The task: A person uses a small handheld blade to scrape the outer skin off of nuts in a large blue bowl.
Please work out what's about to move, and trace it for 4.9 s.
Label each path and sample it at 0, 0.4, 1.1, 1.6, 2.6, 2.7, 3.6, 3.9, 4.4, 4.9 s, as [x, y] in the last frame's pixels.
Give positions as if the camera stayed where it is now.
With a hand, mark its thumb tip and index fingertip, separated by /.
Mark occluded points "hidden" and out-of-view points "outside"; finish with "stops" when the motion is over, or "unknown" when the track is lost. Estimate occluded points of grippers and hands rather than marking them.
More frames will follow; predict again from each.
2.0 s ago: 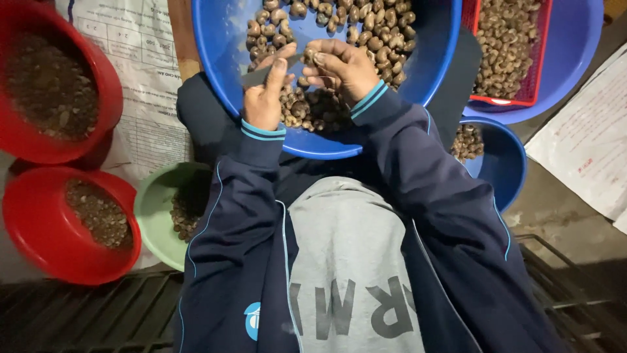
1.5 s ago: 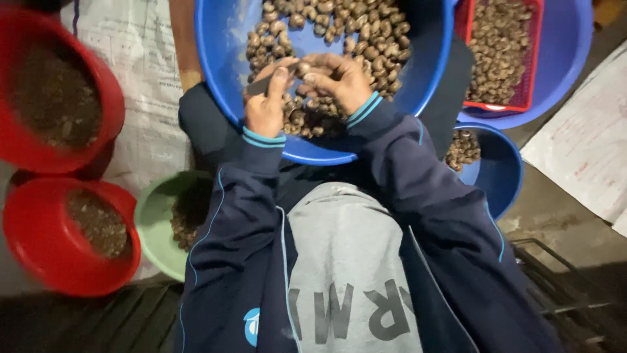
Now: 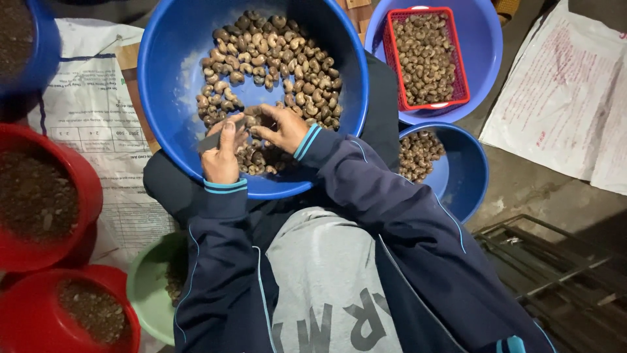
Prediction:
brown cashew nut: [251, 122] [250, 124] [250, 123] [250, 121] [251, 124] [251, 123] [256, 119] [257, 117] [254, 117] [262, 110]
right hand: [254, 127]/[248, 110] [253, 131]/[251, 110] [257, 132]/[250, 112] [252, 132]/[252, 115] [253, 132]/[253, 116] [254, 132]/[253, 116] [264, 116]/[251, 116] [266, 111]/[252, 109] [262, 114]/[252, 110] [266, 109]/[260, 109]

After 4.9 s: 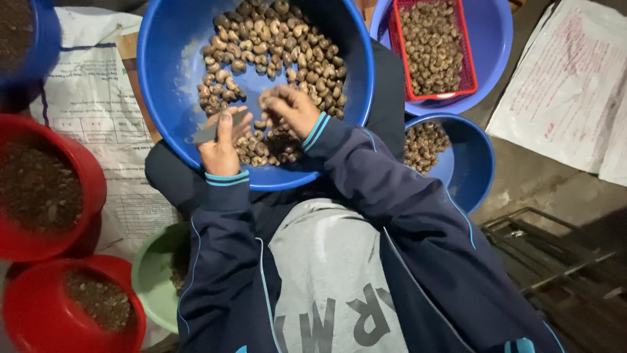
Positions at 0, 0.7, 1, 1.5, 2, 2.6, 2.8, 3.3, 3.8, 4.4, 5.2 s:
small flat metal blade: [216, 129] [210, 131] [212, 131] [216, 134] [220, 134] stops
left hand: [223, 115]/[233, 110] [224, 122]/[227, 113] [227, 123]/[233, 111] [229, 125]/[236, 115] [233, 126]/[238, 116] [235, 127]/[239, 115] [240, 129]/[243, 117] [237, 129]/[241, 118] [241, 131]/[246, 119] [233, 129]/[236, 117] [235, 128]/[240, 114]
right hand: [269, 100]/[262, 100] [437, 150]/[433, 146] [452, 92]/[453, 81] [279, 112]/[276, 105] [283, 123]/[275, 113] [265, 116]/[259, 102] [259, 122]/[256, 107] [261, 122]/[262, 113] [261, 125]/[265, 115] [264, 123]/[261, 114] [260, 112]/[257, 113]

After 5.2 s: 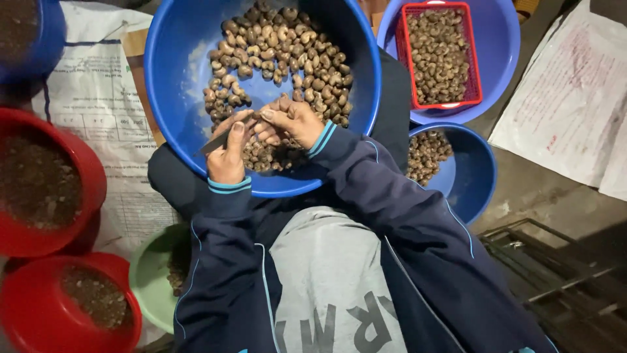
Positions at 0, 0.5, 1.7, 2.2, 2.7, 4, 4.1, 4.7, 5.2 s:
small flat metal blade: [225, 137] [224, 134] [225, 119] [234, 123] [236, 123] [231, 125] stops
left hand: [239, 128]/[244, 113] [237, 122]/[243, 113] [240, 109]/[248, 103] [248, 116]/[253, 108] [253, 116]/[255, 106] [245, 113]/[249, 105] stops
right hand: [265, 112]/[261, 113] [398, 91]/[394, 89] [400, 100]/[401, 88] [291, 110]/[288, 101] [278, 106]/[273, 92] [268, 117]/[273, 103] [268, 116]/[273, 104] [273, 116]/[272, 104] [272, 112]/[271, 107]

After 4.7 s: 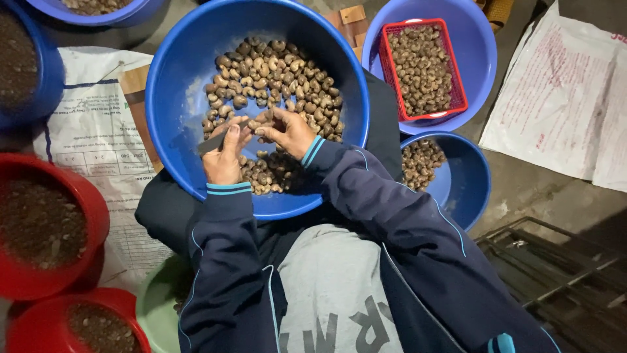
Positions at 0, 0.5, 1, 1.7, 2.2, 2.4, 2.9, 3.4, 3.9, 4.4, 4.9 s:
right hand: [260, 129]/[258, 118] [259, 125]/[257, 120] [405, 109]/[409, 102] [398, 87]/[398, 77] [278, 96]/[274, 89] [278, 101]/[278, 98] [263, 127]/[259, 111] stops

